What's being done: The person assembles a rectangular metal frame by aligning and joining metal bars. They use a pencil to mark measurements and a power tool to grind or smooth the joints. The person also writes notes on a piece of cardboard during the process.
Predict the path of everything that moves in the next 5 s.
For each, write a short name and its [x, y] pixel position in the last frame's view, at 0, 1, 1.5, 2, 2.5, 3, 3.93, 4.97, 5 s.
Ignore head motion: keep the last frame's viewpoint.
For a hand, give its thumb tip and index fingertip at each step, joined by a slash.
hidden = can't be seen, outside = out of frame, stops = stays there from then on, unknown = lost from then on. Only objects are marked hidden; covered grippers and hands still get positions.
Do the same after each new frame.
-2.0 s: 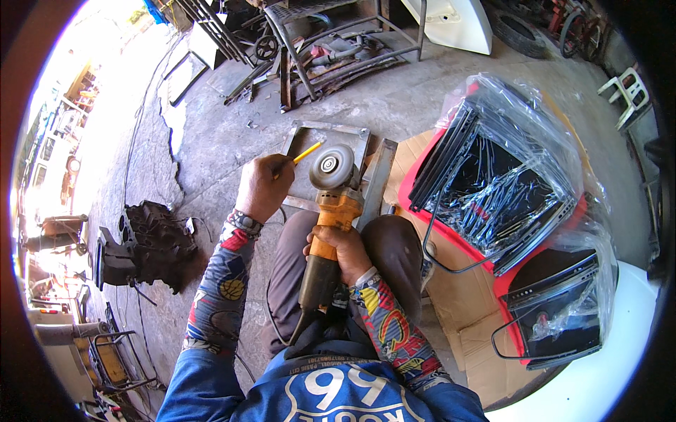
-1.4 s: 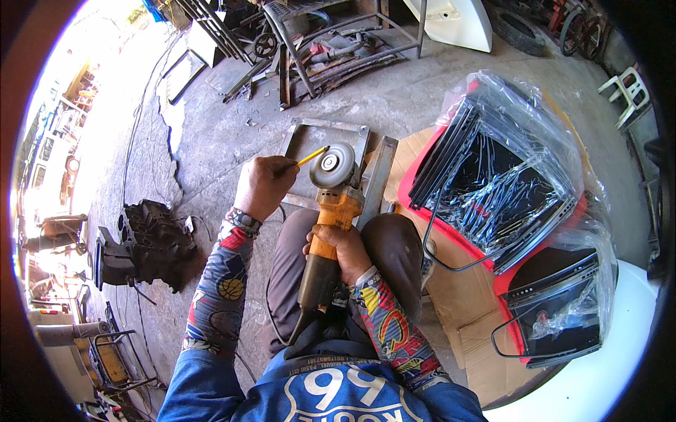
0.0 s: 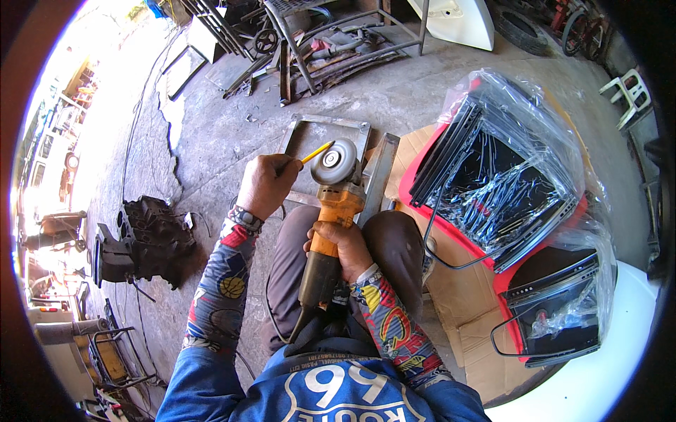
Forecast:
orange and black angle grinder: [332, 220] [331, 220] [332, 220] [333, 220] [332, 220] [333, 221] [338, 229] [257, 239] [258, 240]
yellow pencil: [305, 159] [301, 156] [305, 159] [305, 159] [305, 158] [290, 155] [274, 212] [221, 286] [222, 280]
left hand: [295, 164]/[294, 171] [295, 164]/[292, 164] [297, 167]/[296, 165] [297, 169]/[295, 164] [298, 169]/[295, 163] [282, 165]/[285, 162] [291, 220]/[293, 233] [232, 294]/[230, 282] [237, 292]/[235, 279]
right hand: [319, 226]/[318, 224] [319, 226]/[317, 224] [319, 226]/[317, 224] [319, 226]/[317, 225] [319, 226]/[316, 225] [321, 223]/[318, 223] [329, 224]/[326, 219] [245, 238]/[251, 229] [246, 238]/[252, 230]

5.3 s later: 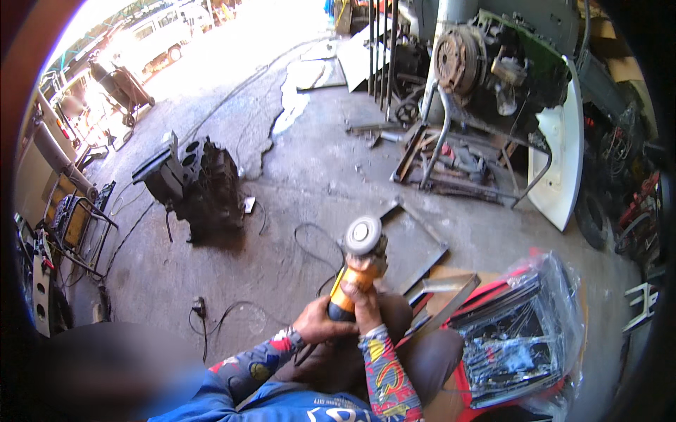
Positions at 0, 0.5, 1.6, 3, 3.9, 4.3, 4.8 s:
orange and black angle grinder: [354, 276] [298, 281] [274, 291] [413, 247] hidden hidden hidden
yellow pencil: [334, 289] [286, 291] [265, 304] [407, 224] hidden hidden [408, 300]
rectangular metal frame: [429, 311] [429, 311] [419, 321] [404, 258] [410, 285] stops
left hand: [353, 324]/[342, 304] [305, 306]/[297, 305] [288, 310]/[274, 311] [413, 226]/[405, 214] [440, 239]/[441, 239] [411, 256]/[411, 254] [419, 300]/[408, 297]
right hand: [347, 283]/[350, 270] [439, 313]/[463, 301] [444, 317]/[444, 321] [397, 215]/[402, 220] outside outside outside

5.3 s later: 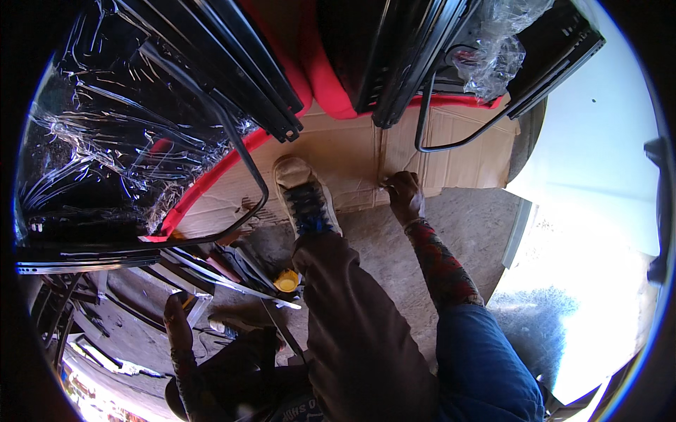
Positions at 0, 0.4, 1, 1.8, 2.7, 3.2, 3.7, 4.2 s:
yellow pencil: [185, 304] [190, 302] [193, 302] [287, 230] [376, 167] [381, 181] [391, 173] [391, 171]
left hand: [174, 297]/[185, 295] [179, 295]/[191, 294] [182, 296]/[194, 295] [298, 222]/[302, 211] [397, 172]/[389, 171] [401, 191]/[400, 183] [404, 178]/[396, 174] [405, 182]/[394, 176]
right hand: [388, 187]/[389, 182] [387, 186]/[387, 181] [388, 185]/[386, 178] [388, 188]/[386, 183] [403, 193]/[394, 191] stops

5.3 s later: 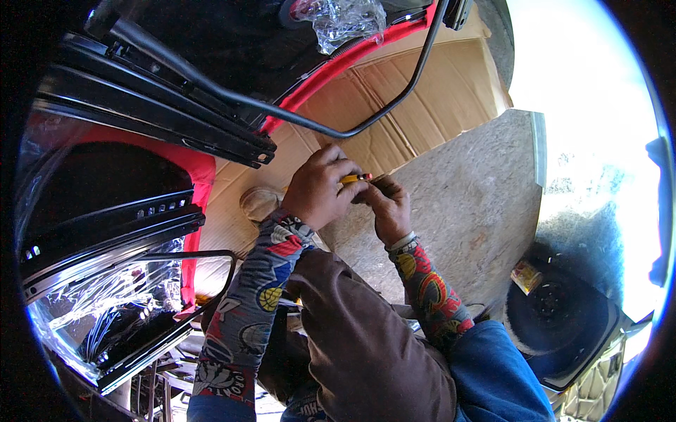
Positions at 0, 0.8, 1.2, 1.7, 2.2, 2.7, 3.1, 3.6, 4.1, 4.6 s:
yellow pencil: [339, 181] [344, 170] [342, 179] [332, 172] [333, 169] [341, 170] [344, 166] [344, 167] [340, 162] [309, 203]
torn strip of cardboard: hidden hidden hidden [371, 173] [375, 169] [381, 168] [380, 167] [381, 166] [372, 138] [353, 175]
left hand: [359, 181]/[351, 174] [365, 174]/[353, 168] [362, 178]/[355, 170] [352, 169]/[349, 159] [360, 170]/[354, 157] [369, 173]/[370, 160] [372, 161]/[368, 155] [371, 162]/[366, 155] [355, 151]/[357, 143] [327, 201]/[342, 174]
right hand: [364, 184]/[360, 185] [367, 181]/[358, 187] [364, 183]/[360, 184] [360, 184]/[359, 185] [387, 174]/[408, 151] [392, 165]/[389, 159] [392, 161]/[390, 154] [396, 159]/[392, 149] [387, 168]/[404, 127] [384, 182]/[356, 182]

